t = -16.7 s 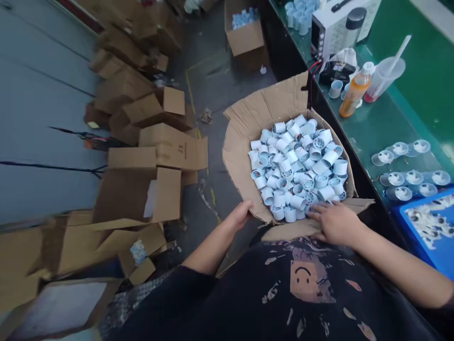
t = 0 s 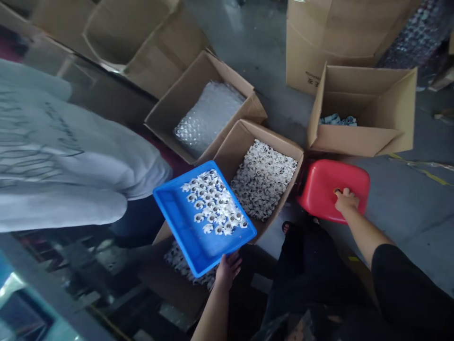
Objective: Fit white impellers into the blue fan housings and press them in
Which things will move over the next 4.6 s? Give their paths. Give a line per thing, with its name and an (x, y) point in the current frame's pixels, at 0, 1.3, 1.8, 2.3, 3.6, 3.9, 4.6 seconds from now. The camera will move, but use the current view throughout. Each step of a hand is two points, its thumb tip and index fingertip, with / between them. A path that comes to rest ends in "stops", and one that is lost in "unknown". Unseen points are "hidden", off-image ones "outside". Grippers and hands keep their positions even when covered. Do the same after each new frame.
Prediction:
blue plastic tray: (204, 216) (197, 224) (216, 210) (205, 212) (183, 231) stops
red plastic stool: (336, 190) (285, 202) stops
left hand: (225, 254)/(234, 249) (228, 214)/(241, 212) unknown
right hand: (335, 200)/(338, 194) (267, 170)/(267, 165) (217, 179)/(220, 179) (208, 184)/(213, 187) (217, 210)/(222, 213) unknown

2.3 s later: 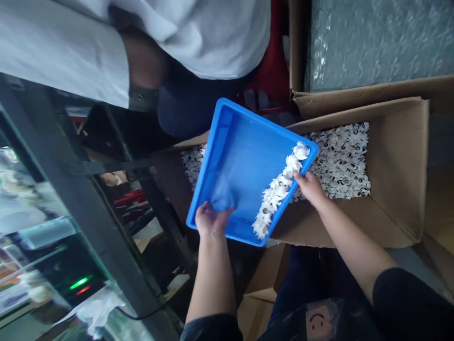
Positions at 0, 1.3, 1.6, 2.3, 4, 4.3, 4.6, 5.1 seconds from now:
blue plastic tray: (248, 172) (219, 187) (217, 183) stops
left hand: (205, 201)/(208, 194) (295, 228)/(289, 212) (305, 248)/(299, 226) (306, 148)/(296, 145) (249, 222)/(225, 209) (308, 208)/(299, 191) (313, 174)/(304, 169) (320, 174)/(311, 172)
right hand: (289, 171)/(290, 177) (276, 220)/(275, 221) unknown

